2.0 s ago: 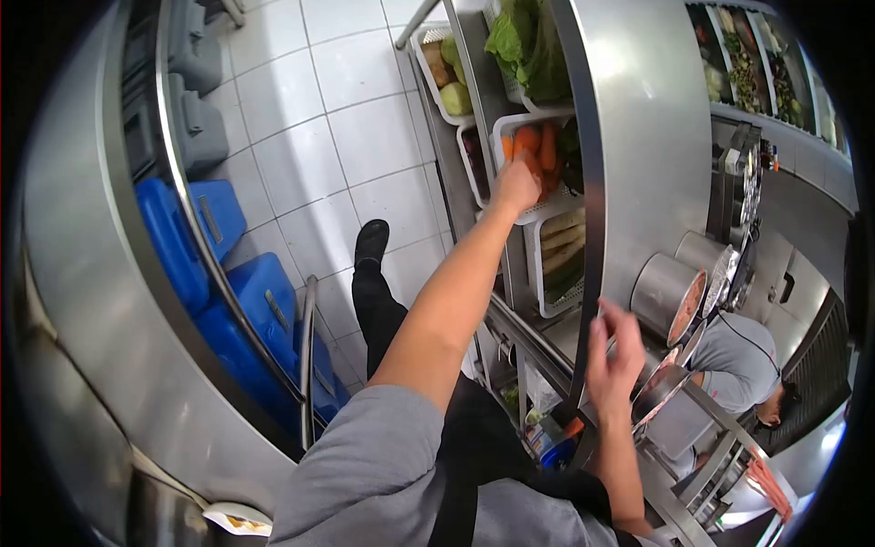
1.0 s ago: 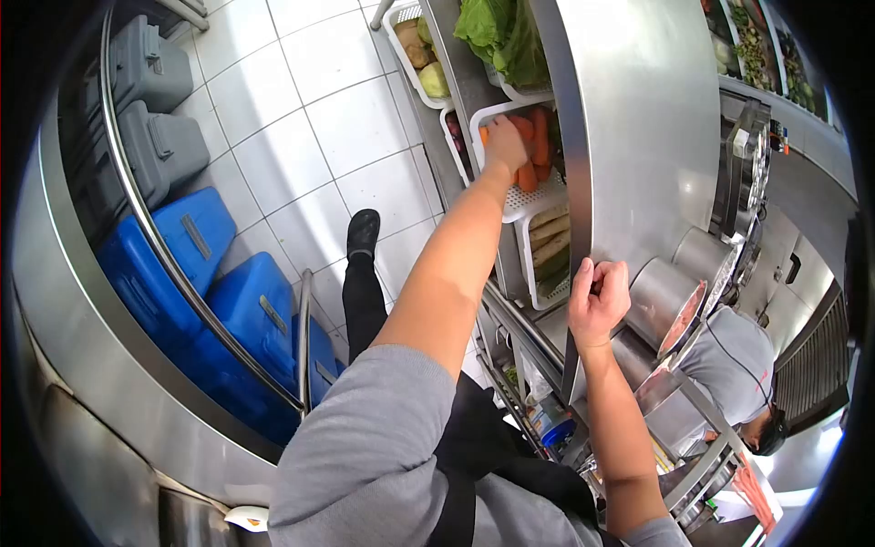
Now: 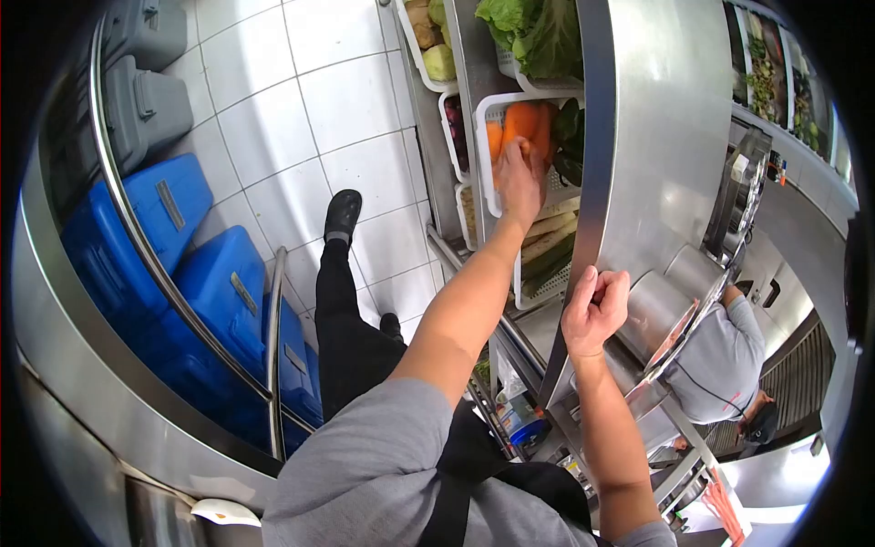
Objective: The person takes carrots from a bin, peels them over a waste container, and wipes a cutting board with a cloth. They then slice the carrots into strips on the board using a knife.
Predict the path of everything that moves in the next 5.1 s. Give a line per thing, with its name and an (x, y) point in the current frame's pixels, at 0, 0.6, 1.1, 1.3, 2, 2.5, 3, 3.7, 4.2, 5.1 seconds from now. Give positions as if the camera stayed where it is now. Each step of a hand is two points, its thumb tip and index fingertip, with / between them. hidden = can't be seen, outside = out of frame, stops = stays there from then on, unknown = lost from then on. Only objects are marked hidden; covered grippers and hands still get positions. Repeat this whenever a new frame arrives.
long tapered carrot: (518, 130) (515, 121) (426, 325) (447, 374) (480, 445) (457, 452) (459, 484) (510, 492) (509, 493) (499, 497)
shorter thick carrot: (541, 134) (490, 239) (451, 315) (457, 362) (467, 448) (448, 456) (457, 487) (508, 493) (507, 495) (498, 499)
left hand: (538, 150)/(527, 134) (561, 124)/(557, 123) (467, 277)/(465, 289) (462, 332)/(453, 330) (463, 457)/(461, 449) (444, 462)/(443, 458) (464, 488)/(461, 487) (508, 497)/(510, 496) (508, 500)/(509, 498) (504, 499)/(502, 494)
right hand: (591, 263)/(594, 284) (587, 267)/(597, 283) (567, 304)/(570, 294) (490, 420)/(496, 398) (463, 495)/(457, 485) (461, 514)/(456, 509) (461, 510)/(453, 505) (504, 494)/(507, 489) stops

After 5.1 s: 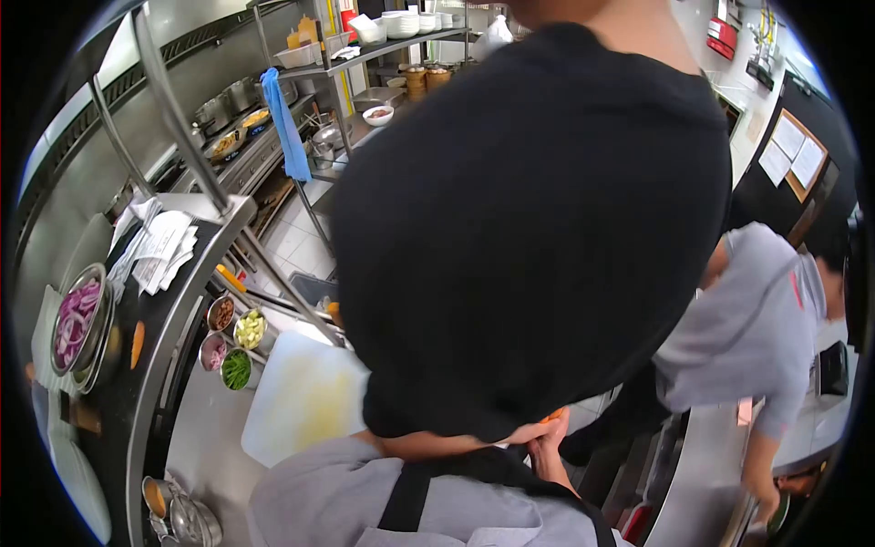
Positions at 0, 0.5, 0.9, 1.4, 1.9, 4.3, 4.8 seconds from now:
long tapered carrot: (558, 435) (599, 360) (630, 334) (575, 223) (435, 140) hidden (411, 110)
shorter thick carrot: (562, 418) (597, 351) (633, 339) (582, 235) (434, 143) (411, 133) (415, 122)
metal vegetable peeler: hidden hidden hidden hidden hidden (435, 9) (465, 12)
left hand: (554, 414)/(548, 405) (592, 360)/(572, 344) (646, 330)/(643, 323) (583, 207)/(580, 218) (434, 125)/(431, 131) (398, 116)/(397, 121) (400, 106)/(403, 107)
right hand: (564, 400)/(550, 391) (621, 337)/(606, 343) (701, 328)/(699, 330) (598, 215)/(584, 220) (580, 184)/(575, 188) (439, 7)/(438, 8) (467, 9)/(468, 9)

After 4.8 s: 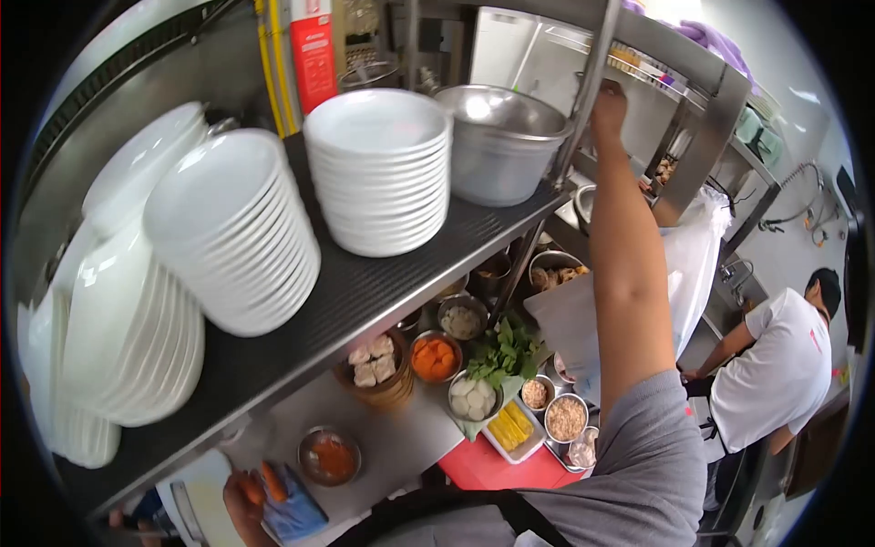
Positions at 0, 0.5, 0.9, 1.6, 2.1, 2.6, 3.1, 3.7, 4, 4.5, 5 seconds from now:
long tapered carrot: (252, 488) (224, 528) outside hidden hidden hidden hidden hidden hidden hidden hidden
metal vegetable peeler: (580, 85) (586, 310) outside hidden hidden hidden hidden hidden hidden hidden hidden
left hand: (230, 467)/(236, 471) (204, 522)/(213, 512) outside unknown
right hand: (591, 79)/(593, 78) (600, 312)/(584, 283) outside unknown

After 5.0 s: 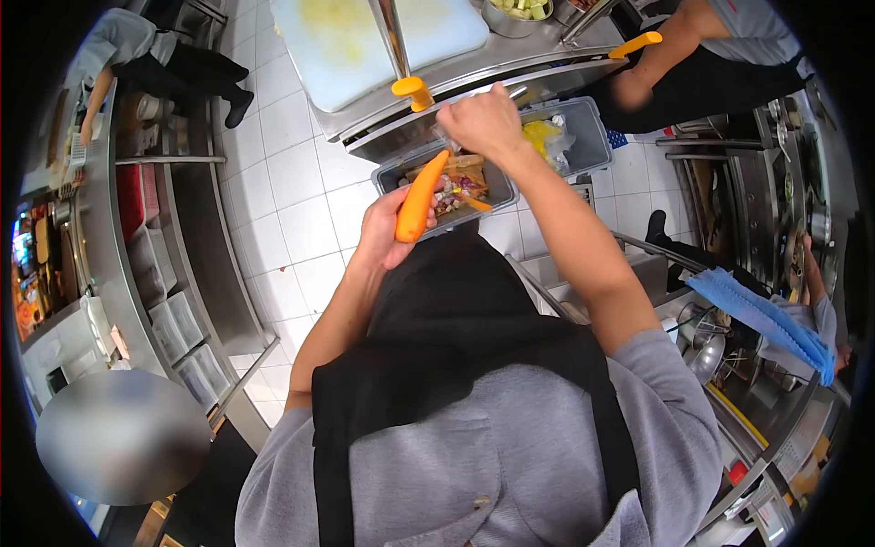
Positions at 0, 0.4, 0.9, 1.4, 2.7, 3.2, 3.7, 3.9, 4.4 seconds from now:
long tapered carrot: (420, 197) (418, 171) (414, 186) (418, 192) (417, 172) (414, 190) (420, 197) (416, 192) (421, 200)
metal vegetable peeler: (450, 141) (417, 210) (462, 131) (438, 135) (415, 214) (445, 129) (434, 150) (454, 127) (426, 183)
left hand: (407, 182)/(435, 181) (404, 163)/(427, 159) (401, 173)/(426, 170) (404, 176)/(427, 174) (401, 169)/(423, 165) (402, 173)/(431, 170) (410, 175)/(438, 175) (409, 175)/(436, 171) (405, 174)/(429, 175)
right hand: (444, 102)/(468, 121) (412, 171)/(434, 184) (453, 95)/(476, 114) (438, 103)/(463, 119) (411, 180)/(437, 192) (446, 94)/(468, 117) (431, 115)/(454, 130) (451, 92)/(471, 112) (422, 153)/(445, 164)

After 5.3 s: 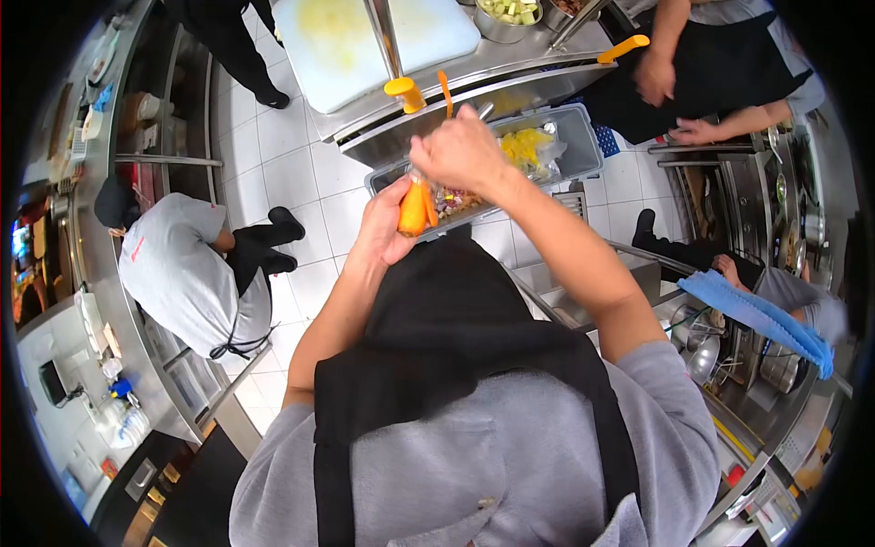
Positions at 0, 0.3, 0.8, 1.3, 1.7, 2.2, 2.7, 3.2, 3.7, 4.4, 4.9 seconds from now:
long tapered carrot: (413, 205) (411, 199) (420, 207) (411, 193) (397, 209) (388, 207) (555, 312) (617, 402) stops
shorter thick carrot: hidden hidden hidden hidden hidden (611, 457) (611, 457) (609, 453) (632, 396) (421, 222) (388, 198)
metal vegetable peeler: (420, 175) (442, 129) (432, 183) (442, 165) (425, 154) (466, 196) (599, 386) (620, 403) (639, 418) (442, 269) (398, 217)
left hand: (404, 171)/(427, 170) (404, 180)/(430, 173) (406, 182)/(428, 178) (397, 178)/(422, 169) (385, 191)/(410, 183) (380, 192)/(411, 192) (559, 338)/(571, 319) (616, 413)/(622, 406) (638, 386)/(641, 376) (403, 207)/(422, 205) (373, 189)/(394, 178)
right hand: (415, 142)/(441, 154) (442, 97)/(464, 116) (423, 149)/(446, 161) (439, 131)/(465, 148) (421, 123)/(451, 140) (467, 170)/(483, 187) (590, 387)/(596, 378) (605, 455)/(600, 460) (615, 407)/(625, 397) (432, 260)/(441, 264) (380, 192)/(409, 194)

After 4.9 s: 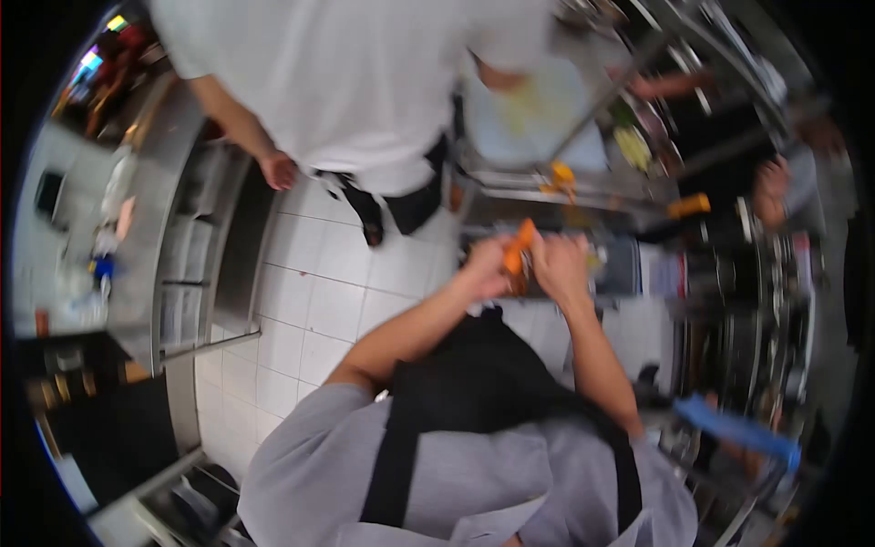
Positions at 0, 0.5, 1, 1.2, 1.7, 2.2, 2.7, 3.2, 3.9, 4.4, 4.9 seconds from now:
shorter thick carrot: (518, 246) (520, 262) (512, 252) (515, 245) (527, 260) (524, 260) (515, 257) (505, 236) (497, 244) (516, 227) (507, 232)
metal vegetable peeler: (533, 260) (540, 243) (535, 243) (521, 264) (556, 220) (547, 234) (537, 236) (501, 246) (515, 237) (497, 233) (532, 234)
left hand: (511, 233)/(529, 233) (513, 239)/(528, 243) (506, 242)/(518, 245) (504, 232)/(519, 234) (523, 243)/(538, 247) (519, 246)/(533, 250) (512, 240)/(528, 246) (505, 222)/(516, 230) (508, 224)/(514, 239) (517, 216)/(525, 229) (519, 218)/(522, 233)
right hand: (536, 235)/(544, 248) (538, 221)/(546, 235) (533, 225)/(540, 239) (525, 234)/(530, 248) (564, 198)/(570, 215) (556, 213)/(563, 230) (546, 216)/(551, 232) (522, 222)/(524, 242) (537, 219)/(537, 238) (523, 218)/(521, 239) (555, 224)/(551, 244)

